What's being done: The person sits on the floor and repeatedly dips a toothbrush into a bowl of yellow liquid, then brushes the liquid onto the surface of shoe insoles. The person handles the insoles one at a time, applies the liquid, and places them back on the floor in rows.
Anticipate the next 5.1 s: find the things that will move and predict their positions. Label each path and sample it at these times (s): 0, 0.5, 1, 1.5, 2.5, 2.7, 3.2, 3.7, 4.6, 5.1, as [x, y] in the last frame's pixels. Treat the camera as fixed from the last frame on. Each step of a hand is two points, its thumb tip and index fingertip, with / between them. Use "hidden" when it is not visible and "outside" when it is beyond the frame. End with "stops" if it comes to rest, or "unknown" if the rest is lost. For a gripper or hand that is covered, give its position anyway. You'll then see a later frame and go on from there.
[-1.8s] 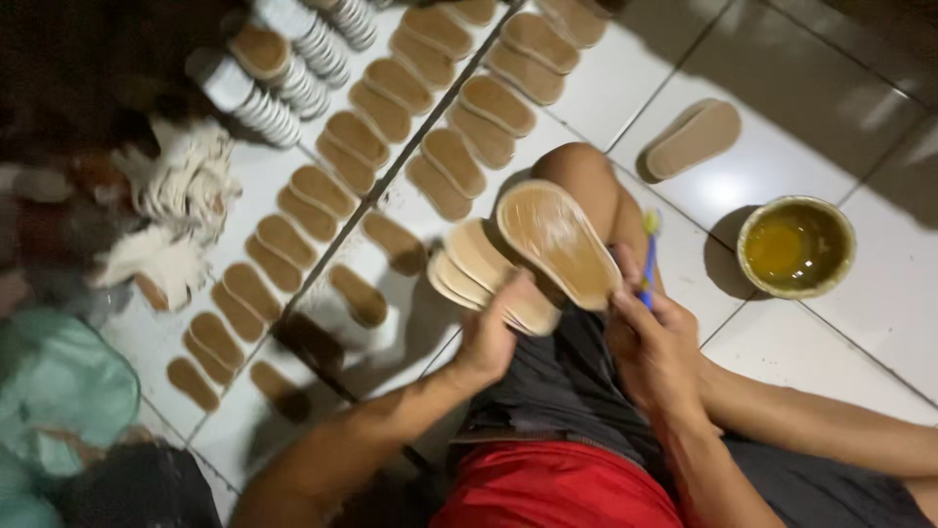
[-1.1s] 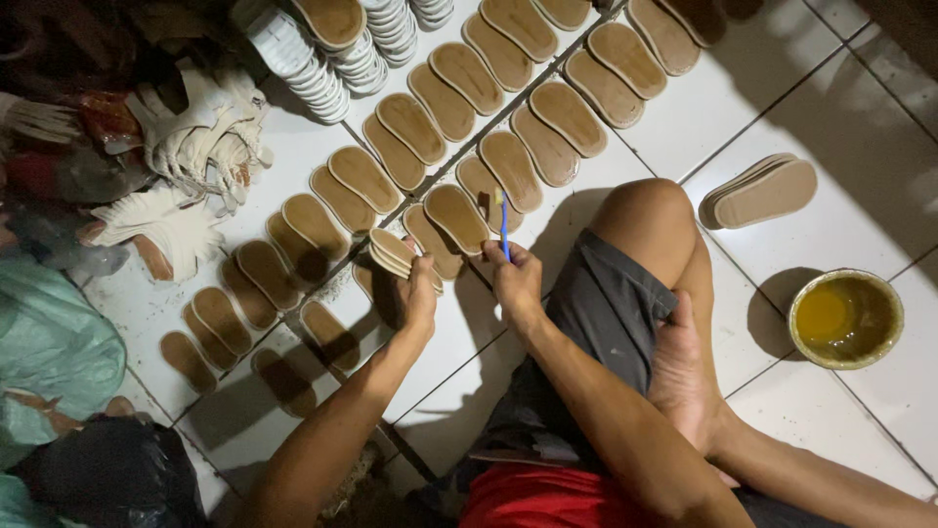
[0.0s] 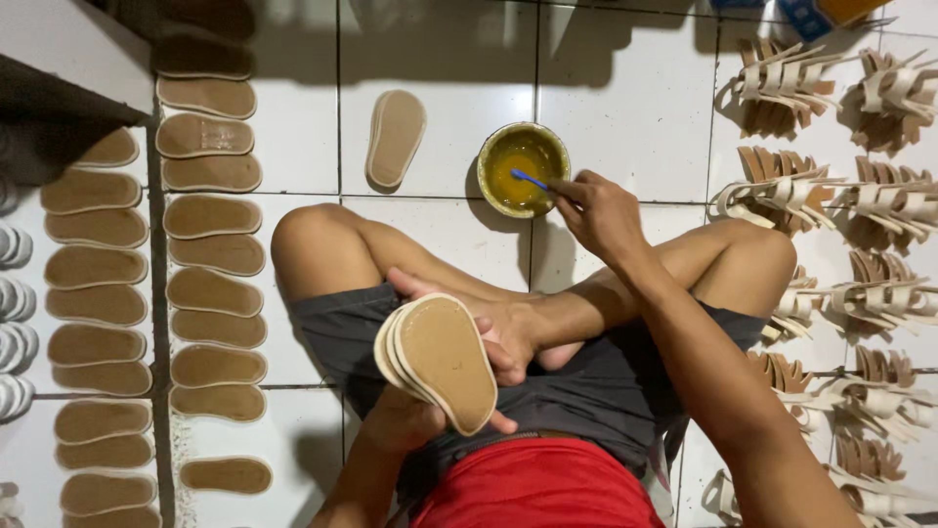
blue toothbrush: [532, 180] [735, 181] [614, 328] [642, 364] [577, 417] [616, 355] [600, 389] [623, 358] [629, 359] [686, 377]
tan insole with white rim: [446, 361] [415, 312] [597, 373] [614, 407] [581, 349] [594, 359] [585, 357] [596, 388] [573, 387] [567, 324]
left hand: [428, 382]/[462, 304] [428, 352]/[474, 298] [578, 431]/[618, 349] [595, 467]/[631, 405] [618, 351]/[583, 305] [622, 387]/[601, 316] [584, 423]/[613, 340] [595, 447]/[611, 388] [477, 311]/[533, 429] [542, 390]/[601, 330]
right hand: [552, 193]/[548, 179] [750, 203]/[758, 177] [668, 328]/[668, 305] [688, 361]/[682, 335] [629, 405]/[627, 391] [654, 368]/[662, 347] [657, 382]/[651, 358] [669, 368]/[670, 346] [670, 371]/[671, 352] [706, 386]/[703, 370]

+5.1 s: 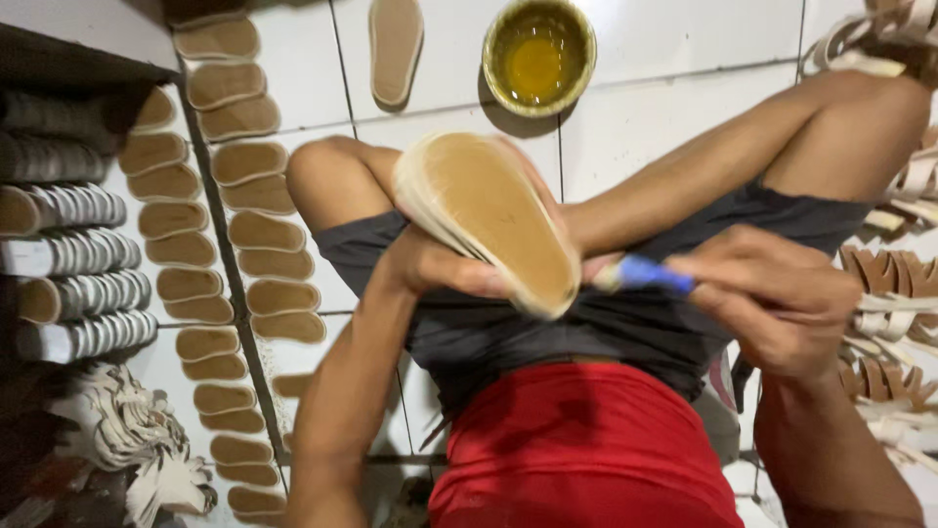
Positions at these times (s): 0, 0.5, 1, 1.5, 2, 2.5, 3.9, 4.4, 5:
blue toothbrush: [648, 274] [530, 327] [384, 209] [294, 318] [323, 333] [439, 212] [551, 226] [612, 199] [537, 246]
tan insole with white rim: [494, 220] [464, 273] [329, 255] [277, 350] [291, 358] stops
tan insole with white rim: hidden hidden [320, 329] [313, 395] [295, 403] [403, 320] [519, 248] [531, 284] [486, 252]
left hand: [437, 288]/[530, 223] [477, 243]/[434, 205] [333, 326]/[322, 301] [313, 384]/[316, 373] [296, 381]/[314, 367] [373, 342]/[435, 282] [472, 294]/[493, 146] [501, 342]/[518, 177] [527, 228]/[475, 186]
right hand: [675, 284]/[667, 265] [575, 321]/[567, 277] [397, 249]/[401, 254] [306, 336]/[316, 345] [331, 351]/[334, 341] [453, 230]/[436, 200] [612, 220]/[593, 188] [664, 197]/[662, 164] [593, 258]/[575, 230]

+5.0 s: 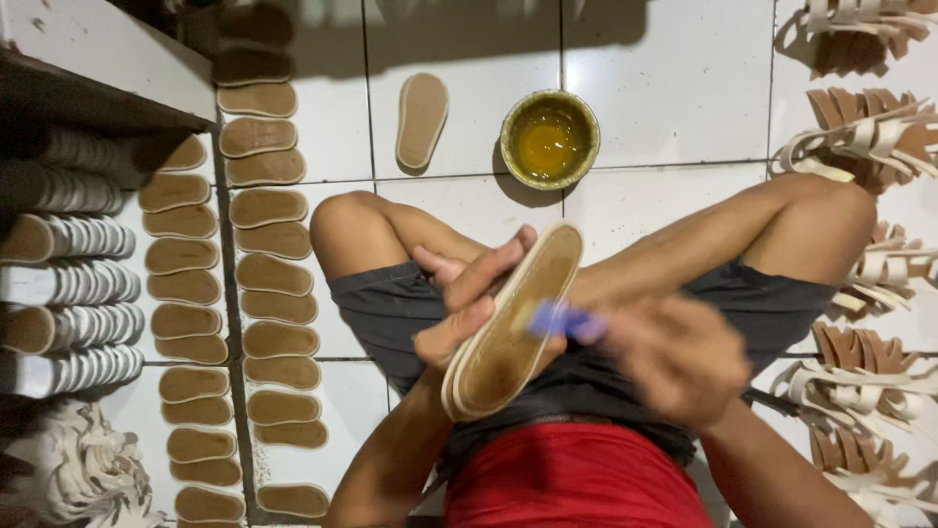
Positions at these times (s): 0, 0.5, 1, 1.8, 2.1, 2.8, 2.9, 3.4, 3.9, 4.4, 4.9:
blue toothbrush: [560, 320] [570, 312] [555, 356] [581, 321] [578, 330] [579, 368] [581, 393] [610, 370] [513, 378] [550, 195] [573, 236]
tan insole with white rim: [516, 323] [551, 319] [558, 327] [572, 356] [571, 365] [547, 338] [537, 329] [512, 314] [474, 365] [287, 373] [283, 467]
tan insole with white rim: hidden hidden hidden hidden hidden hidden hidden hidden hidden [274, 416] [276, 505]
left hand: [551, 303]/[512, 265] [595, 336]/[556, 267] [571, 396]/[599, 300] [555, 399]/[589, 354] [522, 410]/[616, 377] [494, 328]/[607, 328] [484, 357]/[563, 326] [498, 343]/[549, 277] [546, 345]/[478, 274] [311, 407]/[306, 389] [298, 478]/[296, 473]
right hand: [609, 334]/[597, 309] [616, 328]/[611, 302] [621, 352]/[601, 324] [642, 329]/[629, 307] [634, 334]/[623, 309] [635, 366]/[620, 347] [637, 383]/[622, 365] [648, 365]/[633, 346] [584, 374]/[576, 349] [540, 218]/[533, 212] [546, 202]/[536, 193]

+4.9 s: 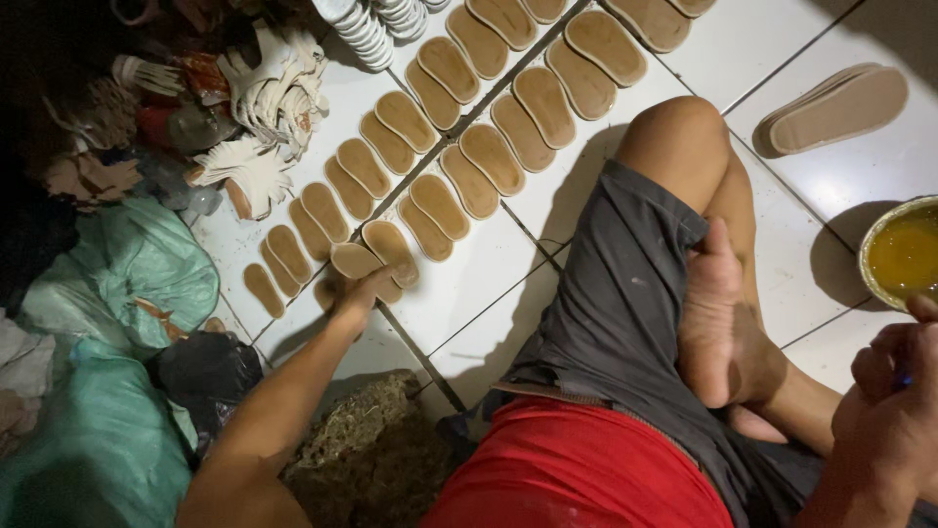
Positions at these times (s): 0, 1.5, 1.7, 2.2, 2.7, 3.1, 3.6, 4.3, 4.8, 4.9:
blue toothbrush: [904, 380] outside outside outside outside outside [834, 470] [844, 482] [907, 480] [855, 486]
tan insole with white rim: [390, 251] [493, 294] stops
tan insole with white rim: [362, 268] [722, 233] [788, 257] outside [875, 524] [923, 443] outside [870, 462] [799, 465] [785, 451]
left hand: [392, 268]/[390, 262] [679, 247]/[743, 254] [778, 285]/[814, 257] [920, 501]/outside outside/[928, 441] [928, 473]/outside outside [815, 516]/outside [765, 501]/[820, 497] [736, 480]/[808, 477]
right hand: [926, 330]/[919, 310] outside outside outside outside outside outside outside outside outside

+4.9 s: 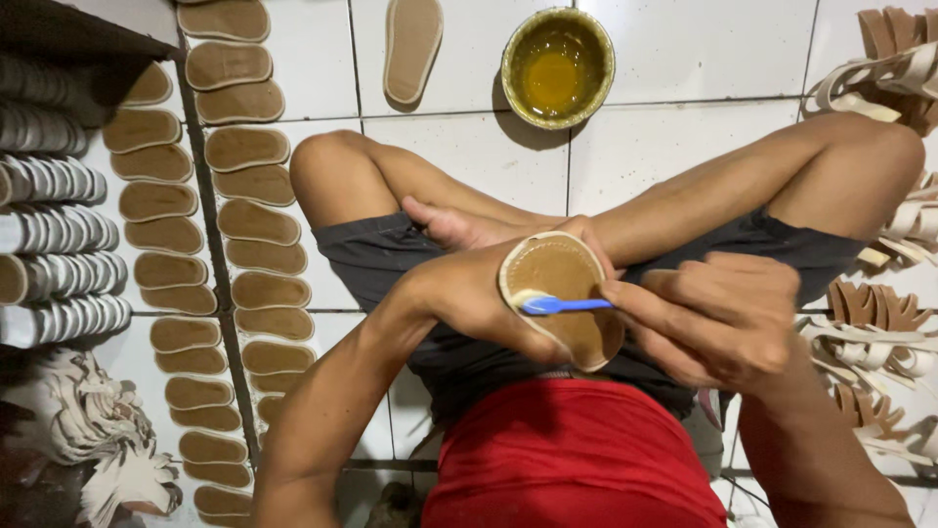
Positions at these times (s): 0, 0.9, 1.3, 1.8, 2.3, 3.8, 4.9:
blue toothbrush: [564, 305] [576, 320] [596, 263] [667, 311] [569, 281] [778, 190] hidden
tan insole with white rim: [561, 299] [550, 311] [551, 314] [525, 243] [536, 265] [476, 287] [309, 487]
left hand: [549, 356]/[595, 297] [508, 378]/[683, 335] [526, 364]/[613, 300] [538, 316]/[598, 228] [537, 262]/[539, 171] [458, 361]/[479, 231] [268, 504]/[278, 487]
right hand: [642, 300]/[618, 274] [641, 306]/[623, 282] [662, 277]/[653, 251] [715, 304]/[702, 284] [628, 310]/[625, 279] [790, 246]/[793, 216] [374, 241]/[357, 255]

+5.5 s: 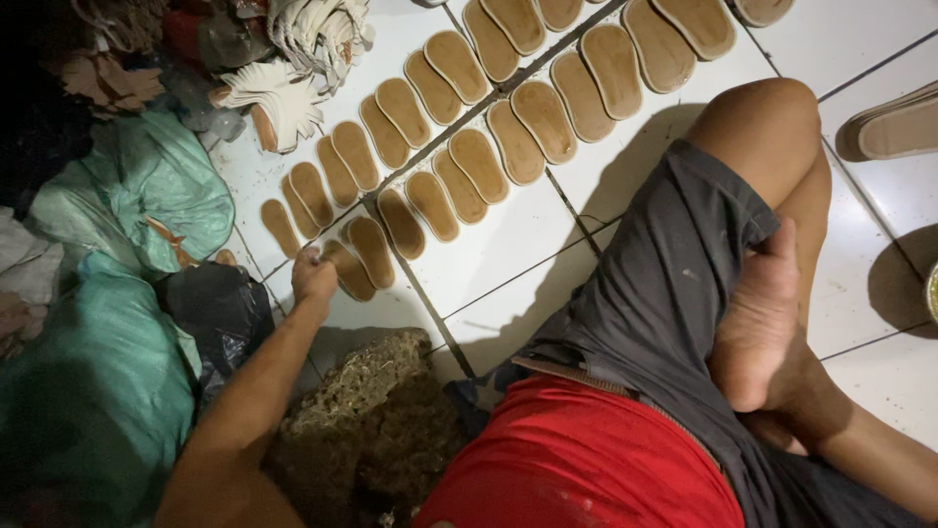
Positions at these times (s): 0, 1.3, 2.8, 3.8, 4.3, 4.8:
stack of tan insoles: [894, 131] [921, 114] [754, 291] [881, 427] [825, 385] [824, 418]
left hand: [330, 250]/[320, 237] outside [820, 376]/[893, 321] outside outside outside
right hand: [798, 226]/[686, 215] outside outside outside outside outside

